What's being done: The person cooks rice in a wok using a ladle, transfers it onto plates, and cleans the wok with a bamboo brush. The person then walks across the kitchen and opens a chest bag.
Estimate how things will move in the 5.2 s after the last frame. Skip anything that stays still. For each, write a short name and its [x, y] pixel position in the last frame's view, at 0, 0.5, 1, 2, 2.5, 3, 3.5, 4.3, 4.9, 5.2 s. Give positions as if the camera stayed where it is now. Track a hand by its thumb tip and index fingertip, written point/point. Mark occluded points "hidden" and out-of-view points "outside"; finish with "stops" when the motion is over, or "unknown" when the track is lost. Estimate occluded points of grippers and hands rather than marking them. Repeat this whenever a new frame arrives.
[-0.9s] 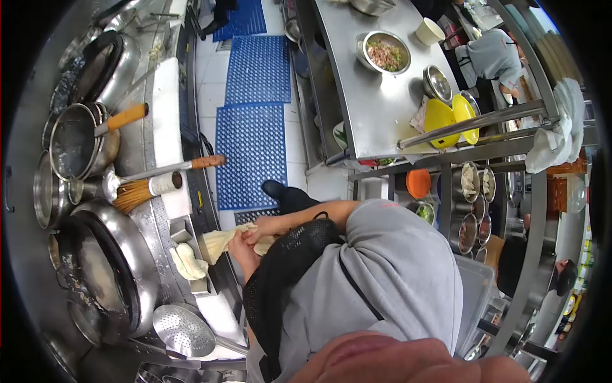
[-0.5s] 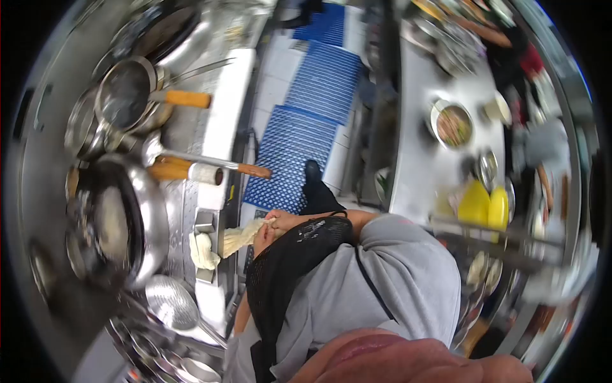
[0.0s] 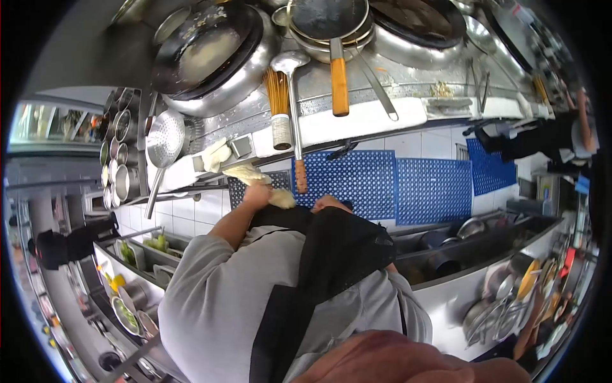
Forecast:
cream cleaning cloth: [256, 181] [324, 153] hidden hidden hidden hidden hidden hidden hidden hidden
left hand: [268, 193]/[265, 191] [296, 139]/[302, 149] [486, 141]/[483, 140] [543, 163]/[541, 163] [547, 186]/[546, 183] [552, 181]/[547, 179] [566, 189]/[563, 189] [576, 244]/[571, 245] [573, 262]/[570, 264] [574, 283]/[574, 281]
right hand: [319, 211]/[319, 205] [418, 202]/[417, 193] [445, 201]/[442, 198] [523, 203]/[520, 205] [534, 212]/[530, 213] [545, 206]/[542, 206] [551, 197]/[548, 196] [549, 242]/[547, 242] [546, 269]/[544, 269] [540, 289]/[538, 288]

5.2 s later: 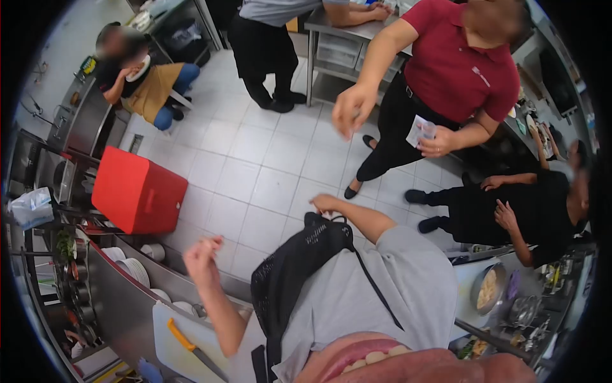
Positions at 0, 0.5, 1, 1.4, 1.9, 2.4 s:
left hand: [208, 245]/[212, 257] [218, 121]/[232, 121] [227, 57]/[242, 63] [248, 63]/[269, 57] [211, 45]/[218, 48] [222, 53]/[243, 64]
right hand: [317, 209]/[314, 208] [315, 163]/[310, 174] [300, 98]/[284, 114] [291, 93]/[286, 99] [259, 79]/[259, 79] [246, 71]/[263, 75]

